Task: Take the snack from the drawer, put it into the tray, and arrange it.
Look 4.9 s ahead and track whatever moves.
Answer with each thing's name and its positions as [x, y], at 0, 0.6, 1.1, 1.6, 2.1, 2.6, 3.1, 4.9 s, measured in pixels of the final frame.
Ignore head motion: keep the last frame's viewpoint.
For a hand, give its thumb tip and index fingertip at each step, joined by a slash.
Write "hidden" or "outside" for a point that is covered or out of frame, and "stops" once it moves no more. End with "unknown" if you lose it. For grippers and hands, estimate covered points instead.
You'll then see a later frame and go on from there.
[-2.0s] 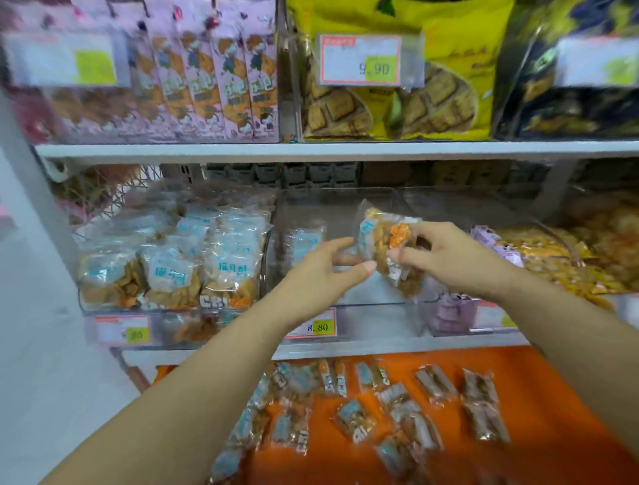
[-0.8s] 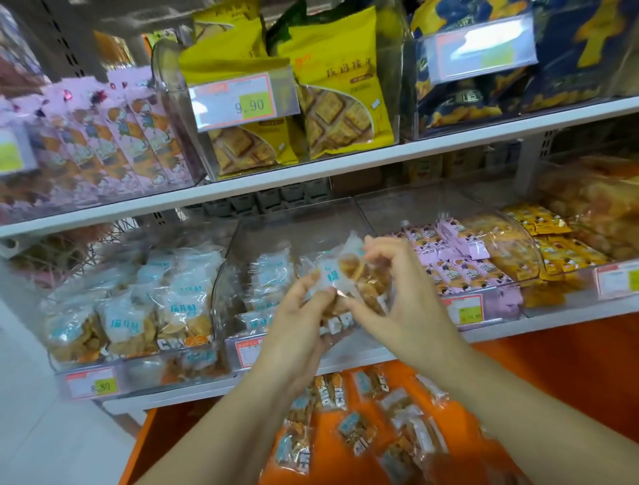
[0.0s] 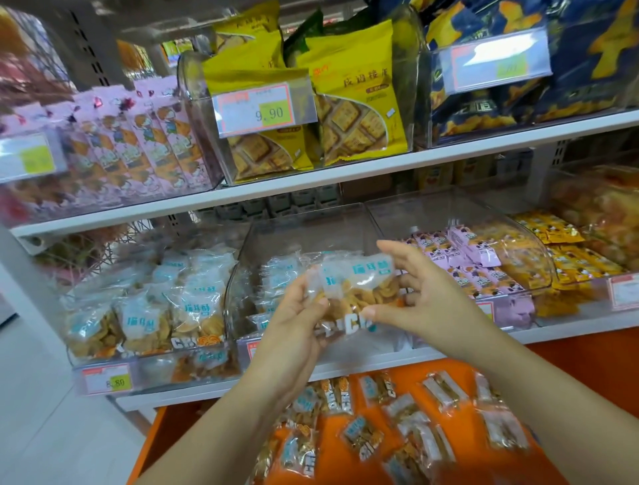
clear snack packets with blue labels: [354, 290] [267, 280] [265, 260] [259, 232] [273, 241] [308, 263] [337, 270] [324, 274]
clear snack packet with blue label: hidden [324, 270] [341, 273] [334, 261] [335, 261] hidden hidden hidden
left hand: [332, 292]/[341, 267] [271, 288]/[250, 286] [271, 270]/[237, 239] [265, 242]/[227, 215] [277, 246]/[243, 225] [306, 283]/[287, 234] [288, 290]/[287, 248] [305, 398]/[320, 387]
right hand: [361, 310]/[372, 241] [340, 271]/[334, 250] [349, 290]/[332, 262] [330, 260]/[340, 250] [333, 259]/[338, 234] [311, 278]/[293, 236] [336, 280]/[333, 250] [337, 382]/[329, 379]

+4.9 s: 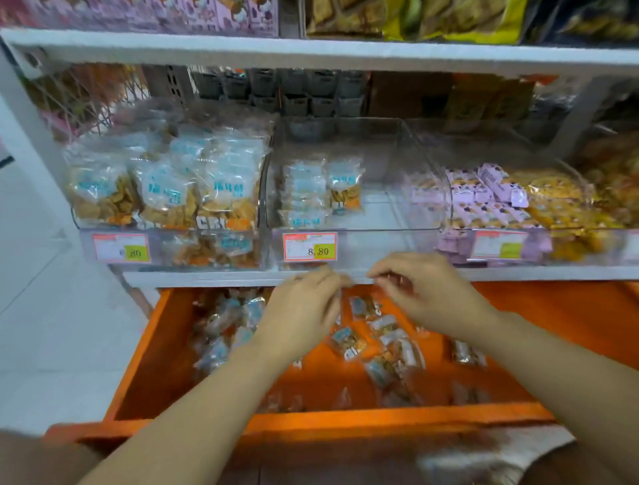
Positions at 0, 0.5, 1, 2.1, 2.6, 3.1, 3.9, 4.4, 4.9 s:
bunch of clear snack packets: [347, 342] [347, 342] [347, 342] [342, 357] [341, 359] [368, 340] [398, 175] [412, 173] [381, 167]
clear snack packet with white back: hidden hidden hidden hidden hidden [385, 378] [368, 264] [346, 303] [327, 337]
left hand: [338, 291]/[349, 285] [324, 347]/[327, 327] [301, 365]/[310, 322] [319, 393]/[332, 333] [329, 374]/[339, 330] [346, 367]/[361, 303] [392, 213]/[393, 115] [376, 213]/[381, 187] [387, 175]/[375, 140]

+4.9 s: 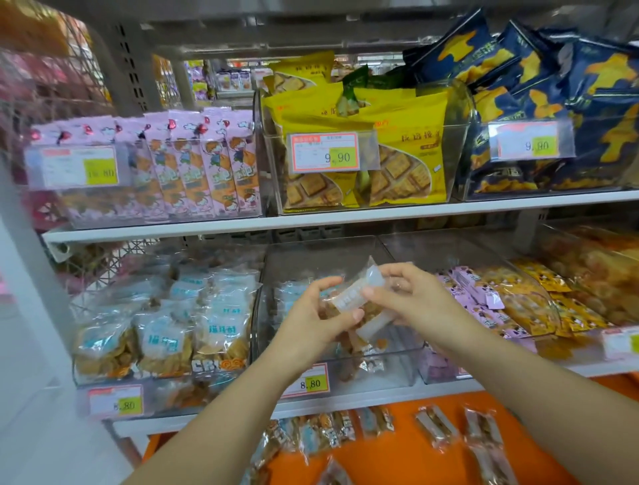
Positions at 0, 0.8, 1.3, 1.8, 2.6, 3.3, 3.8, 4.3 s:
bunch of clear snack packets: [357, 303] [356, 314] [327, 275] [318, 273] [338, 282] [317, 273] [342, 285] [356, 298]
left hand: [363, 312]/[349, 281] [344, 311]/[344, 286] [318, 284]/[316, 259] [317, 273]/[307, 265] [333, 264]/[322, 259] [309, 262]/[286, 248] [332, 275]/[310, 258] [343, 296]/[331, 267]
right hand: [360, 291]/[367, 271] [387, 319]/[387, 327] [365, 272]/[349, 261] [358, 308]/[362, 304] [343, 288]/[345, 277] [346, 355]/[348, 306] [344, 310]/[352, 249] [351, 325]/[348, 278]

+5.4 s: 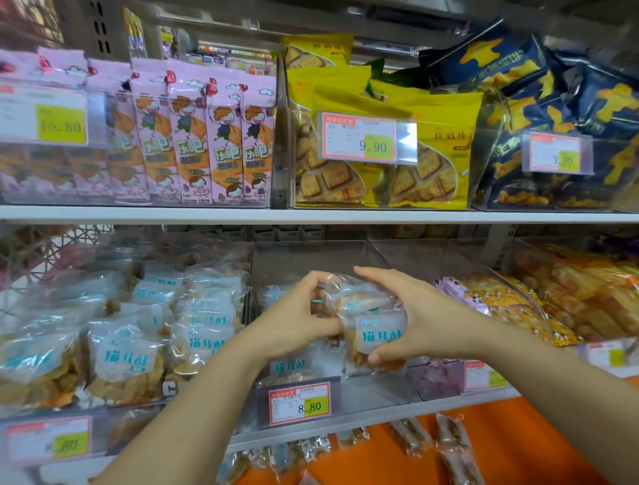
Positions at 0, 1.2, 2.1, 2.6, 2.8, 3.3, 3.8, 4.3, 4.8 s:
bunch of clear snack packets: [367, 322] [334, 342] [337, 346] [338, 345] [337, 345] [341, 355] stops
clear snack packet with blue label: hidden [346, 300] [344, 299] [356, 287] [367, 280] [364, 294] [362, 305] [358, 370] [357, 381]
left hand: [351, 326]/[347, 286] [325, 327]/[327, 296] [329, 340]/[334, 311] [330, 342]/[333, 314] [330, 341]/[333, 314] [378, 309]/[361, 289] [366, 317]/[368, 290] [326, 333]/[337, 322] [327, 337]/[326, 328]
right hand: [365, 361]/[348, 265] [329, 365]/[327, 298] [350, 321]/[335, 294] [365, 271]/[360, 257] [360, 278]/[367, 254] [362, 292]/[365, 291] [374, 292]/[362, 296] [359, 364]/[359, 349] [356, 366]/[363, 358]

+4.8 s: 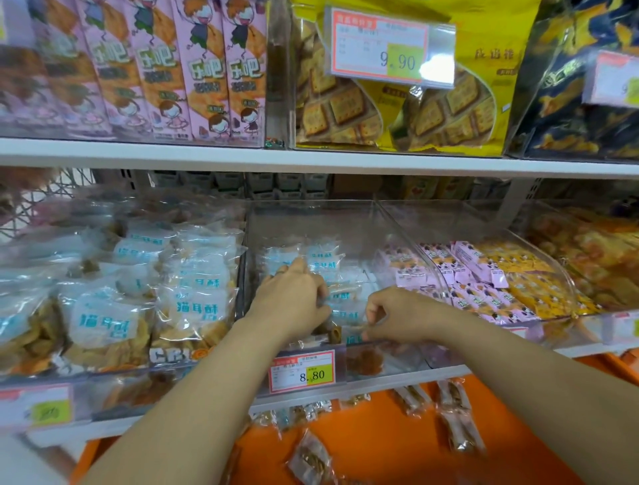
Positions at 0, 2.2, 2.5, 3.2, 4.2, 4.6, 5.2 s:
bunch of clear snack packets: hidden outside outside outside [357, 265] [319, 247] [367, 225]

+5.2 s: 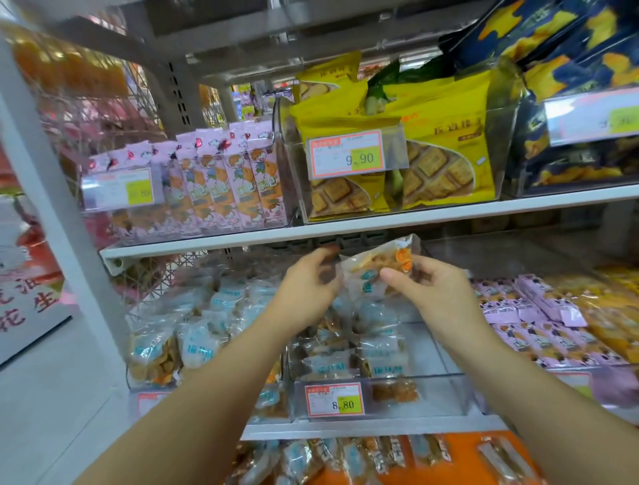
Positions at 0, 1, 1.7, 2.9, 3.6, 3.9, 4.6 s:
bunch of clear snack packets: [379, 272] [404, 302] [454, 293] stops
clear snack packet with blue label: [327, 333] hidden [330, 319] [388, 307] [394, 356] [387, 360] [390, 362]
left hand: [340, 272]/[339, 249] [375, 292]/[389, 290] [337, 328]/[325, 294] [389, 310]/[381, 278] [387, 365]/[404, 336] [385, 359]/[394, 345] [384, 367]/[389, 345]
right hand: [379, 273]/[378, 264] [427, 287]/[440, 279] [449, 298]/[460, 273] [450, 291]/[464, 273] [451, 291]/[464, 274] [453, 292]/[466, 277] [448, 292]/[459, 272]

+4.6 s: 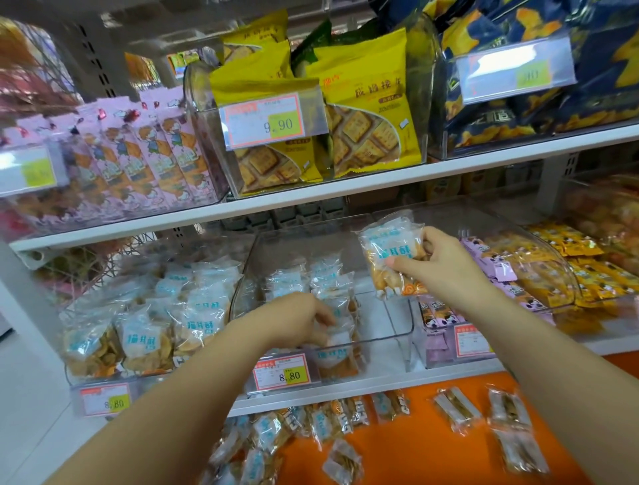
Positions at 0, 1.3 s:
bunch of clear snack packets: [393, 255] [331, 229]
left hand: [331, 336]/[338, 314] [331, 237]/[318, 223]
right hand: [385, 258]/[396, 238] [369, 255]/[374, 221]

